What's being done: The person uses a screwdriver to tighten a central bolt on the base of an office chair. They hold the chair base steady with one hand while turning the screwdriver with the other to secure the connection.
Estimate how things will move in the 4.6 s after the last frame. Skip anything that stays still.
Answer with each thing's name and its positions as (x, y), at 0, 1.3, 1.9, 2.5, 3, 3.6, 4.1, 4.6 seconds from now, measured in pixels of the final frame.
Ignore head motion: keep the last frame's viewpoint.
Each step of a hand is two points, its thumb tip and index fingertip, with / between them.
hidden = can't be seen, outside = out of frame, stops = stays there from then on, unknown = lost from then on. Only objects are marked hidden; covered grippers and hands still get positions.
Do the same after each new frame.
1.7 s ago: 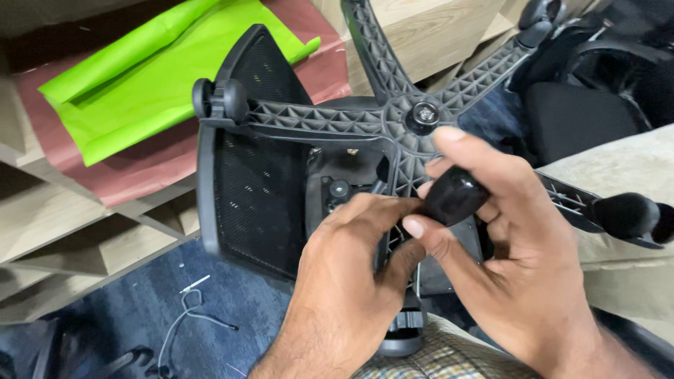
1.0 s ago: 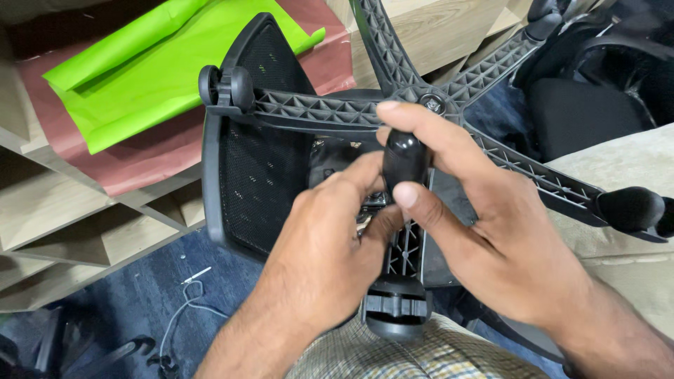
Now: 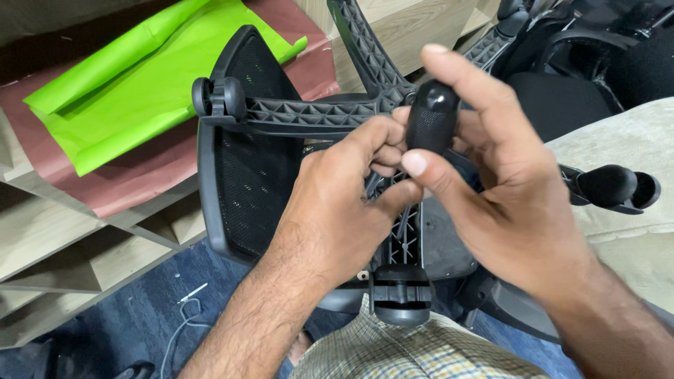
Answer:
black-handled screwdriver: (432, 121) (445, 144) (442, 151) (457, 144) (443, 153) (462, 120) (396, 140) (415, 142)
left hand: (419, 191)/(411, 148) (438, 204)/(415, 171) (452, 197)/(447, 151) (447, 207)/(437, 145) (443, 210)/(443, 171) (442, 190)/(442, 149) (406, 200)/(397, 161) (402, 205)/(394, 167)
right hand: (411, 165)/(438, 59) (416, 162)/(427, 100) (421, 162)/(428, 110) (434, 158)/(439, 111) (421, 175)/(428, 120) (440, 153)/(467, 74) (390, 176)/(389, 105) (384, 163)/(392, 97)

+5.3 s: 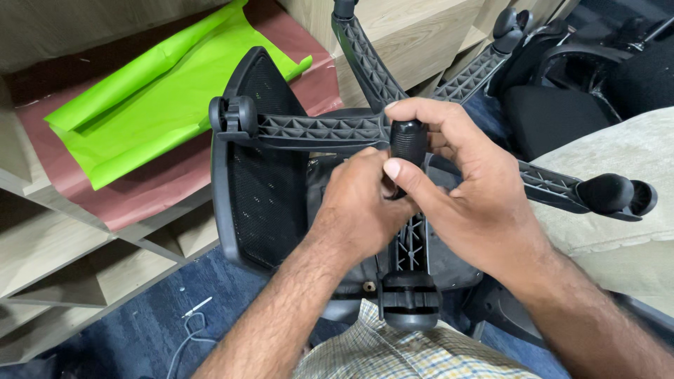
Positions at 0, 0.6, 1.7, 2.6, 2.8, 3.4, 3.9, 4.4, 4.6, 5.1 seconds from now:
black-handled screwdriver: (406, 148) (417, 146) (415, 148) (402, 137) (414, 143) (406, 146) (412, 142) (444, 137) (456, 126) (459, 127)
left hand: (415, 198)/(407, 175) (423, 207)/(405, 178) (422, 211)/(416, 181) (415, 193)/(400, 161) (426, 197)/(414, 162) (412, 198)/(407, 166) (409, 192)/(392, 158) (426, 192)/(418, 149) (452, 174)/(440, 135) (452, 175)/(430, 138)
right hand: (395, 167)/(397, 111) (398, 168)/(400, 114) (399, 171)/(402, 111) (397, 162)/(395, 102) (391, 159)/(399, 109) (386, 162)/(391, 111) (380, 159)/(394, 119) (410, 144)/(421, 115) (424, 123)/(437, 105) (436, 129)/(440, 95)

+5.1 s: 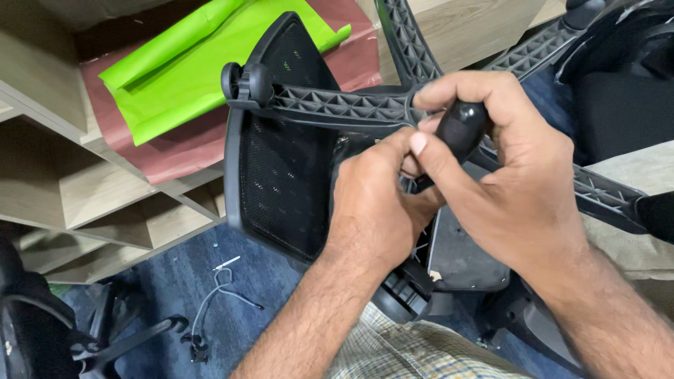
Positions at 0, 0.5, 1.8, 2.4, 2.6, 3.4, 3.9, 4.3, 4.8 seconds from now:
black-handled screwdriver: (457, 134) (478, 134) (456, 122) (466, 90) (469, 87) (462, 120) (431, 121) (438, 113) (445, 115)
left hand: (446, 187)/(428, 141) (443, 200)/(441, 145) (448, 187)/(446, 141) (448, 160)/(436, 133) (454, 148)/(449, 117) (436, 181)/(452, 127) (437, 195)/(438, 153) (423, 184)/(417, 152) (444, 188)/(430, 151)
right hand: (421, 135)/(428, 96) (459, 141)/(461, 84) (431, 148)/(435, 69) (463, 115)/(474, 35) (467, 110)/(481, 38) (442, 143)/(460, 74) (412, 148)/(431, 76) (407, 147)/(426, 67) (426, 142)/(435, 65)

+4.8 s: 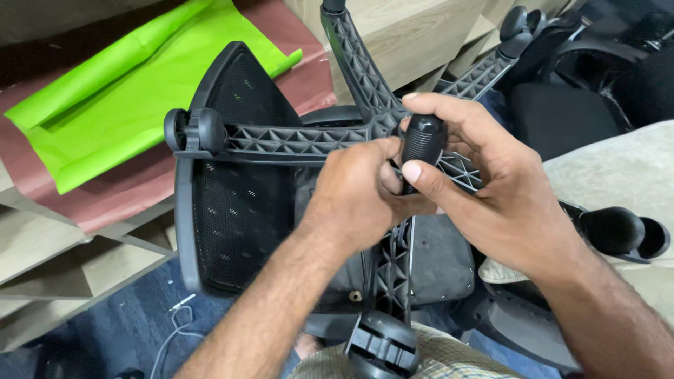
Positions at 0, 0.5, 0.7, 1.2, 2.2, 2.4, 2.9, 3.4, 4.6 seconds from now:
black-handled screwdriver: (422, 145) (438, 147) (439, 152) (432, 157) (438, 112) (423, 134) (416, 138) (420, 128) (426, 151)
left hand: (426, 213)/(407, 176) (434, 209)/(414, 183) (453, 206)/(440, 170) (441, 203)/(430, 170) (440, 181)/(425, 150) (433, 193)/(416, 158) (415, 192)/(419, 151) (420, 181)/(408, 165) (418, 201)/(414, 164)
right hand: (410, 175)/(413, 103) (429, 176)/(430, 112) (431, 178)/(431, 116) (424, 187)/(425, 122) (423, 152)/(434, 63) (410, 168)/(411, 90) (416, 160)/(410, 97) (413, 160)/(408, 89) (422, 175)/(415, 117)

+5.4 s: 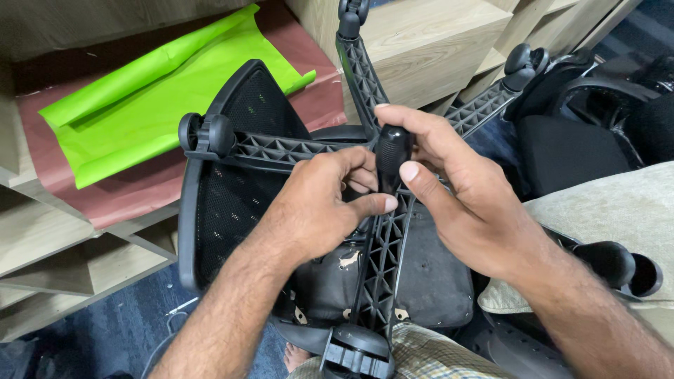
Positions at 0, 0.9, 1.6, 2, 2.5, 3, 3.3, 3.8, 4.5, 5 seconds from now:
black-handled screwdriver: (392, 157) (400, 179) (392, 156) (386, 164) (397, 172) (398, 168) (423, 141) (417, 163) (413, 168) (423, 164)
left hand: (390, 209)/(379, 188) (402, 228)/(385, 211) (403, 211)/(389, 165) (400, 212)/(385, 180) (396, 221)/(373, 198) (402, 218)/(381, 188) (416, 207)/(395, 176) (422, 218)/(397, 192) (401, 215)/(388, 181) (412, 225)/(387, 199)
right hand: (403, 171)/(385, 113) (384, 202)/(383, 156) (391, 179)/(391, 124) (382, 192)/(384, 133) (383, 193)/(385, 135) (385, 195)/(386, 125) (406, 173)/(417, 93) (401, 190)/(407, 123) (396, 187)/(399, 135) (410, 186)/(411, 129)

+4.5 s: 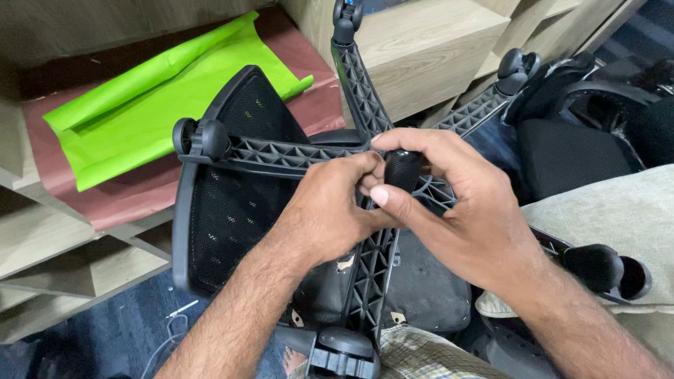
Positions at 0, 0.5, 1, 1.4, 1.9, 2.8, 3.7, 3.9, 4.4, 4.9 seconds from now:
black-handled screwdriver: (401, 174) (411, 170) (407, 161) (408, 166) (406, 176) (405, 172) (370, 135) (368, 134) (351, 159) (349, 165)
left hand: (391, 221)/(379, 186) (403, 230)/(379, 204) (415, 220)/(391, 189) (405, 227)/(384, 193) (393, 224)/(399, 192) (409, 233)/(413, 195) (368, 197)/(365, 177) (364, 198)/(357, 183) (361, 213)/(351, 172) (355, 215)/(351, 183)
right hand: (383, 193)/(384, 142) (397, 192)/(397, 136) (400, 188)/(394, 127) (398, 192)/(390, 138) (380, 199)/(381, 143) (390, 201)/(392, 135) (347, 170)/(359, 87) (345, 172)/(357, 91) (323, 183)/(323, 126) (327, 189)/(324, 138)

